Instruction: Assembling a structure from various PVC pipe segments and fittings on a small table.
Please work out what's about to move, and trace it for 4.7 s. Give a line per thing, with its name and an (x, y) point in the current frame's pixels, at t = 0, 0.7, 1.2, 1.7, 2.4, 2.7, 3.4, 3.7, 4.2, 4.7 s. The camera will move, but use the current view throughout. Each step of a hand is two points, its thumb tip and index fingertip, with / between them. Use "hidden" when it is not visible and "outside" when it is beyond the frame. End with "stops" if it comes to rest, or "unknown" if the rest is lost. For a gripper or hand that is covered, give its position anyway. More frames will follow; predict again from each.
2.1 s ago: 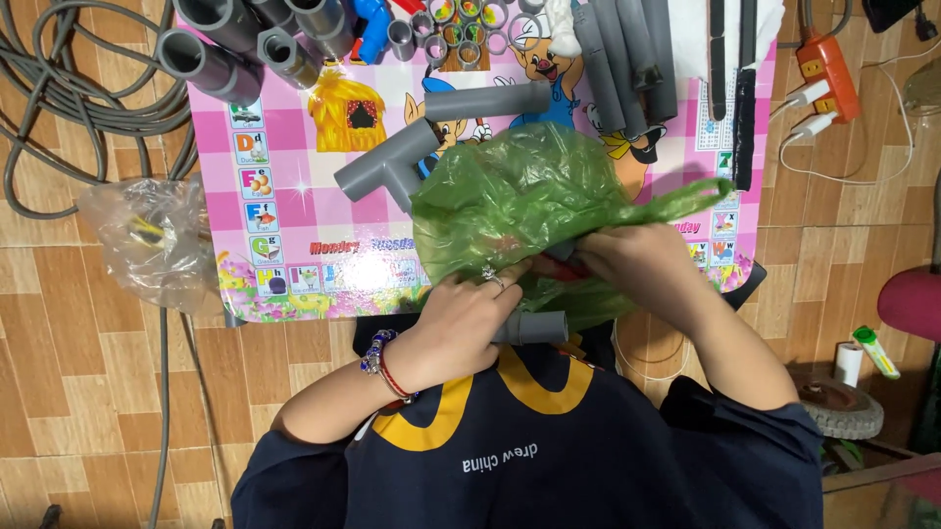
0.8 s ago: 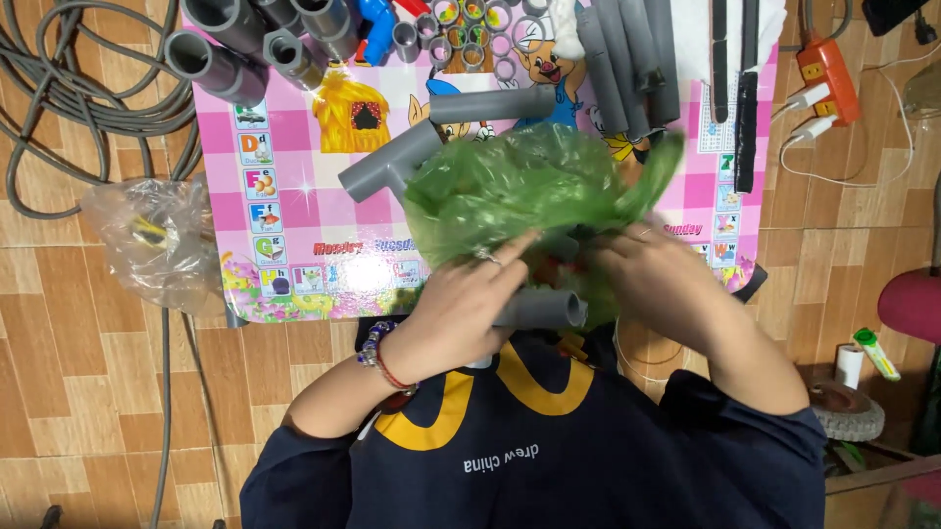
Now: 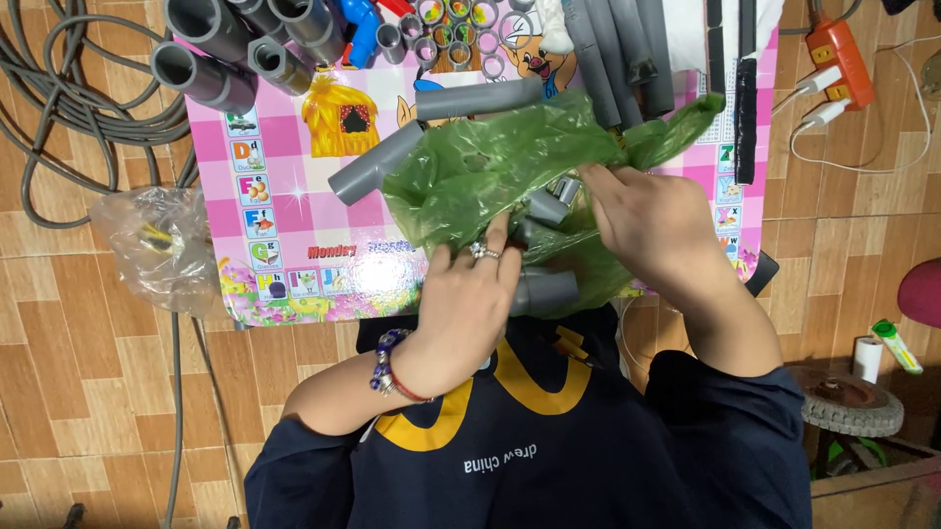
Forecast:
green plastic bag: (515, 191) (508, 208) (514, 215) (515, 251) (560, 230) (548, 237) (507, 214) (498, 207) (497, 208) (640, 274)
pair of gray PVC reducer couplings: (538, 291) (514, 354) (501, 372) (496, 413) (447, 229) (449, 241) (541, 274) (530, 289) hidden hidden
left hand: (487, 279)/(507, 255) (472, 324)/(482, 323) (456, 350)/(473, 332) (462, 384)/(481, 362) (480, 258)/(500, 214) (483, 278)/(501, 222) (502, 255)/(527, 233) (493, 250)/(523, 222) (526, 276)/(519, 260) (335, 432)/(380, 406)
right hand: (601, 184)/(587, 176) (522, 259)/(539, 201) (535, 266)/(530, 226) (580, 373)/(569, 307) (642, 269)/(599, 260) (615, 333)/(587, 298) (602, 297)/(568, 231) (591, 311)/(539, 274) (566, 281)/(565, 268) (812, 251)/(796, 264)

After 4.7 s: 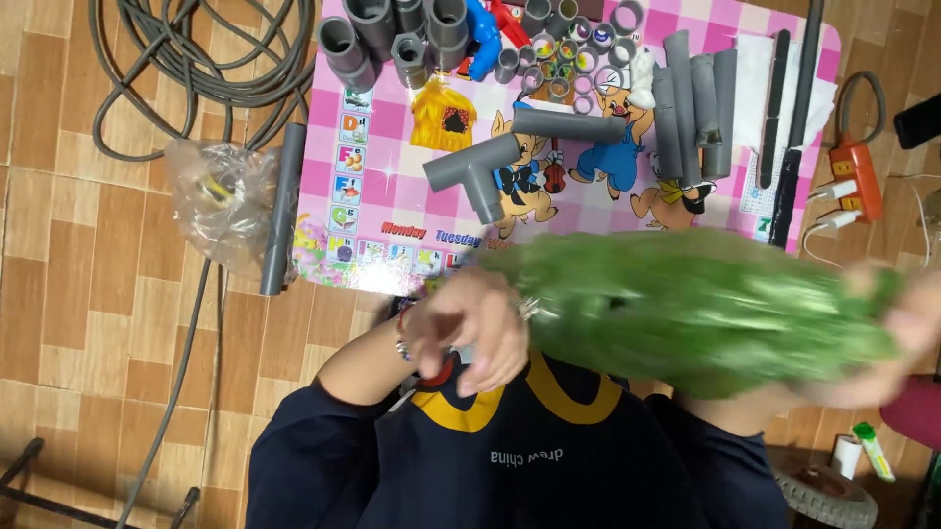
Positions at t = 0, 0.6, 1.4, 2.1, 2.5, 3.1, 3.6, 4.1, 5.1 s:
green plastic bag: (684, 312) (192, 185) (254, 102) stops
gray PVC tee fitting: (473, 169) (473, 169) (473, 169) (493, 168) (498, 139) (508, 144) (522, 154) (569, 215) (547, 233)
straight gray PVC pipe: (569, 128) (569, 128) (569, 128) (588, 140) (665, 156) (650, 147) (591, 180) (584, 205) (563, 168)
left hand: (436, 370)/(482, 356) (141, 203)/(109, 195) (223, 115)/(203, 84) (513, 176)/(499, 143) (511, 108)/(517, 89) (527, 117)/(505, 95) (538, 152)/(517, 121) (573, 213)/(588, 212) (556, 227)/(538, 216)
right hand: (857, 314)/(842, 323) (726, 317)/(772, 265) outside/(918, 315) (616, 164)/(629, 130) (715, 143)/(703, 146) (703, 151)/(686, 147) (587, 195)/(597, 161) (564, 225)/(573, 225) (568, 224)/(570, 225)

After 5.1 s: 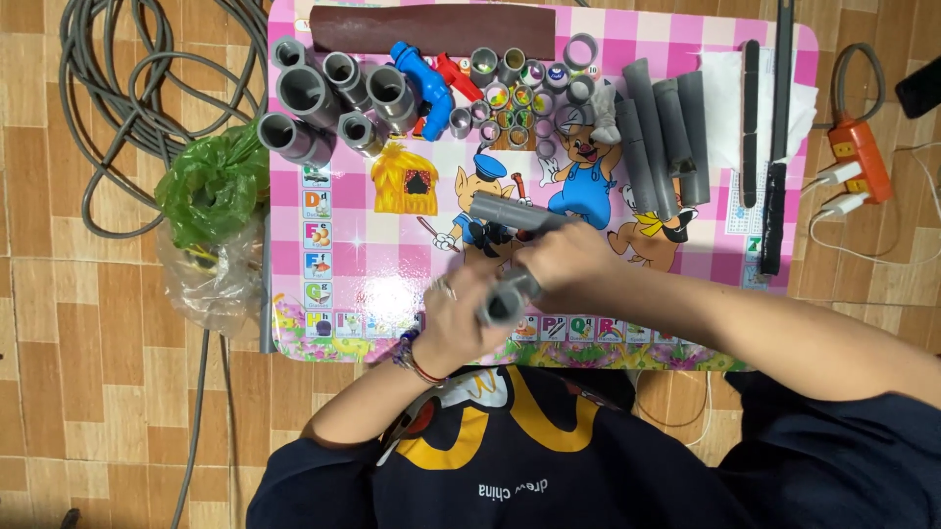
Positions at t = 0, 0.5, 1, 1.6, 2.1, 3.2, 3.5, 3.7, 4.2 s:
gray PVC tee fitting: (506, 298) (467, 239) (463, 230) (430, 181) (445, 183) (472, 209) (467, 206) (464, 202) (464, 214)
straight gray PVC pipe: (522, 217) (538, 227) (531, 240) (558, 199) (578, 196) (617, 191) (608, 205) (605, 210) (601, 212)
left hand: (516, 287)/(497, 279) (482, 205)/(488, 192) (472, 217)/(490, 193) (445, 151)/(420, 140) (459, 158)/(431, 142) (458, 169)/(464, 158) (464, 176)/(457, 159) (473, 184)/(451, 160) (486, 203)/(456, 182)
right hand: (535, 272)/(537, 272) (560, 307)/(543, 227) (525, 290)/(533, 247) (553, 221)/(564, 187) (564, 195)/(571, 179) (601, 201)/(606, 176) (583, 221)/(588, 189) (574, 228)/(586, 193) (574, 231)/(588, 203)

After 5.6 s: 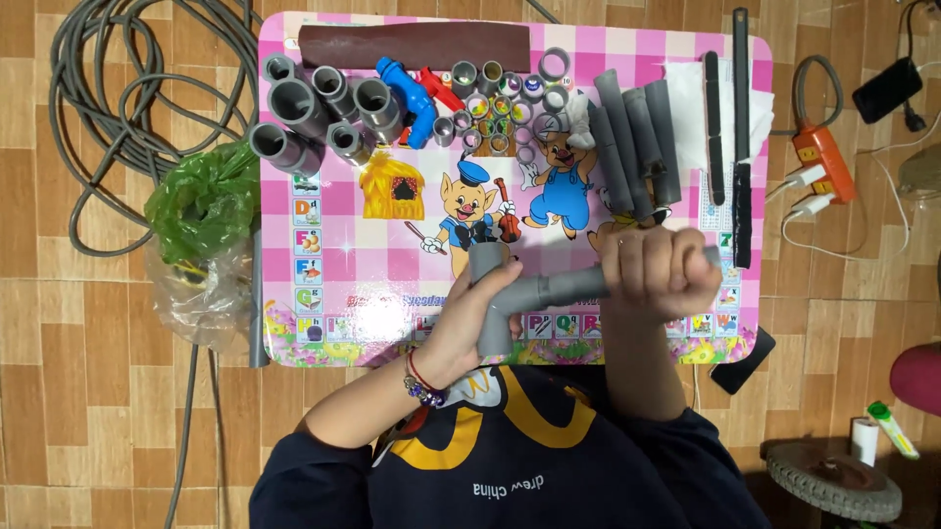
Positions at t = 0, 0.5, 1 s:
straight gray PVC pipe: (629, 275) (632, 253) (614, 272)
left hand: (519, 259)/(510, 262) (517, 303)/(493, 300) (500, 289)/(484, 270)
right hand: (699, 258)/(684, 287) (719, 217)/(700, 243) (686, 236)/(675, 263)

